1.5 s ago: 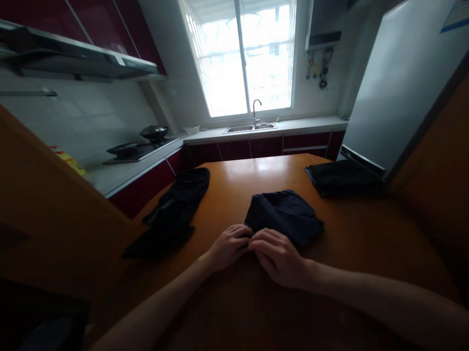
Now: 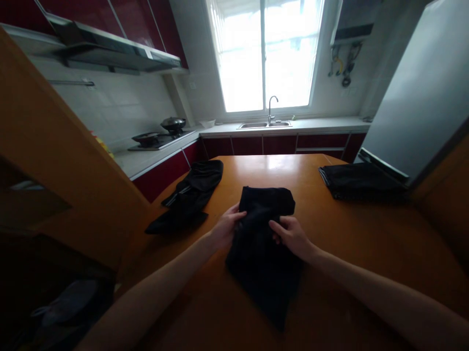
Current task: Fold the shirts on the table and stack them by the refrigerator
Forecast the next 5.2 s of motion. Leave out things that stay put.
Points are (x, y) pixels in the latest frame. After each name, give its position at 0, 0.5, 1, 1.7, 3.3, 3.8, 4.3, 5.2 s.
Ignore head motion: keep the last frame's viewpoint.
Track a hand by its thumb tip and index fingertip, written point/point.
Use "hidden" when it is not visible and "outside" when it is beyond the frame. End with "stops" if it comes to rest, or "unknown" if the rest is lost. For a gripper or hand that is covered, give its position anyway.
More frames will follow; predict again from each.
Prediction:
navy blue shirt: (264, 244) (262, 236) (261, 239) (267, 212) (275, 227) (232, 149) (221, 159) (195, 183)
black shirt: (361, 180) (361, 180) (361, 180) (361, 180) (361, 180) (361, 180) (361, 180) (372, 178)
left hand: (249, 214)/(252, 204) (226, 200)/(224, 191) (253, 227)/(255, 222) (203, 188)/(204, 184) (229, 213)/(227, 208) (184, 100)/(195, 98) unknown
right hand: (268, 222)/(276, 233) (313, 190)/(314, 188) (278, 225)/(276, 231) (315, 194)/(314, 195) (310, 195)/(305, 198) (318, 190)/(313, 190) (308, 195)/(306, 194) (349, 188)/(344, 186)

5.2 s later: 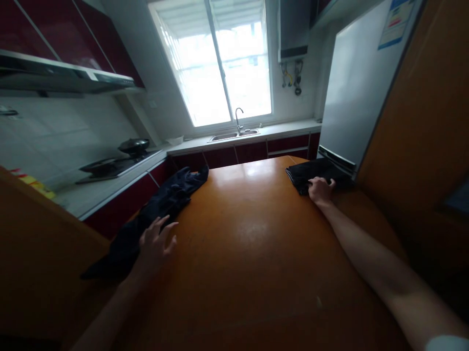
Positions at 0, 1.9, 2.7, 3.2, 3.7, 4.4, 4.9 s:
black shirt: (317, 175) (254, 271) (245, 282) (216, 211) (164, 189) (147, 217) (147, 217)
left hand: (174, 236)/(177, 226) (190, 214)/(194, 215) (240, 250)/(246, 237) (168, 117)/(177, 112) (123, 207)/(128, 200) (185, 228)/(193, 219) unknown
right hand: (310, 184)/(307, 183) (269, 209)/(269, 206) unknown

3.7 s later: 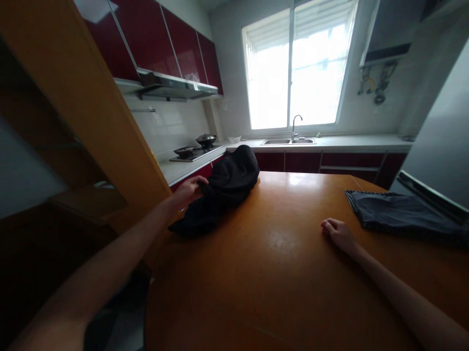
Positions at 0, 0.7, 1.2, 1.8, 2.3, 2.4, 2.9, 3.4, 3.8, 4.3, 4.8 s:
black shirt: (231, 180) (218, 199) stops
gray shirt with white trim: (402, 213) (402, 213) (402, 213) (366, 223) (294, 246) (294, 254) (280, 257) (279, 261) (278, 260) (290, 255) (308, 255)
left hand: (203, 186)/(207, 182) (236, 217)/(242, 211) unknown
right hand: (324, 223)/(323, 229) (322, 225)/(319, 228) (350, 212)/(347, 206) (332, 216)/(326, 220) (308, 227)/(303, 225) (302, 231)/(308, 241) (301, 230)/(300, 234) (287, 249)/(281, 243) (279, 252)/(272, 239) (314, 224)/(313, 218) (358, 209)/(359, 207)

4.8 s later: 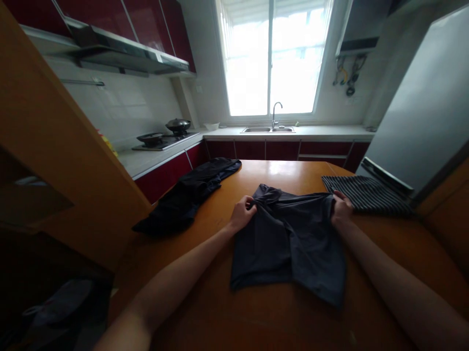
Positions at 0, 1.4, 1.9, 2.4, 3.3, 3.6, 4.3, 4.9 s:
gray shirt with white trim: (289, 239) hidden (210, 129) (202, 169) stops
black and white striped shirt: (368, 195) (368, 195) (368, 195) (368, 195) (298, 217) (296, 227) (300, 223) (292, 223)
right hand: (333, 193)/(334, 191) (303, 205)/(298, 198) (302, 208)/(296, 201) (302, 205)/(296, 202) (286, 209)/(285, 213) (346, 192)/(339, 196) (313, 225)/(314, 213) (318, 221)/(315, 207)

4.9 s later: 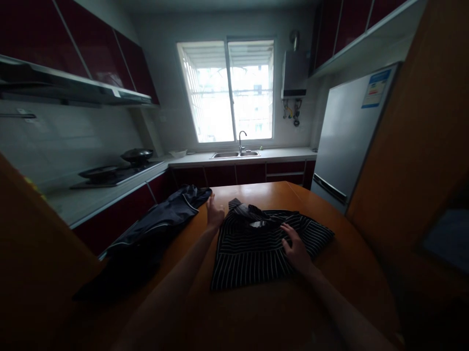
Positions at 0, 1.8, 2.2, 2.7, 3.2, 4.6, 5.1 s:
black and white striped shirt: (262, 246) (222, 180) (178, 163) (177, 217) stops
left hand: (225, 208)/(227, 198) (188, 96)/(197, 100) (145, 168)/(157, 164) (176, 290)/(180, 266) (227, 270)/(230, 256) (224, 278)/(231, 267) (224, 281)/(232, 269)
right hand: (282, 239)/(278, 226) (287, 241)/(285, 244) (278, 248)/(278, 252) (277, 252)/(276, 254) stops

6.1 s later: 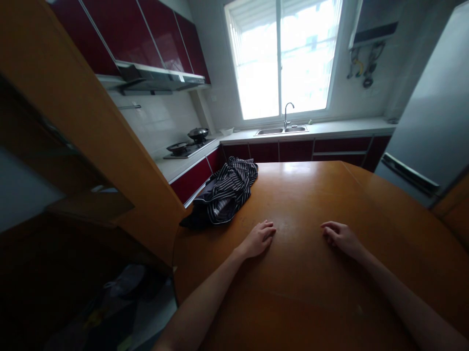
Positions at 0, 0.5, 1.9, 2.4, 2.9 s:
gray shirt with white trim: (218, 210) (218, 210) (220, 207) (223, 195) (216, 190)
black and white striped shirt: (234, 183) (234, 183) (236, 182) (250, 189) (255, 192)
left hand: (271, 239)/(278, 231) (270, 236)/(277, 231) (251, 216)/(249, 207) (276, 232)/(279, 220) (259, 213)/(260, 207)

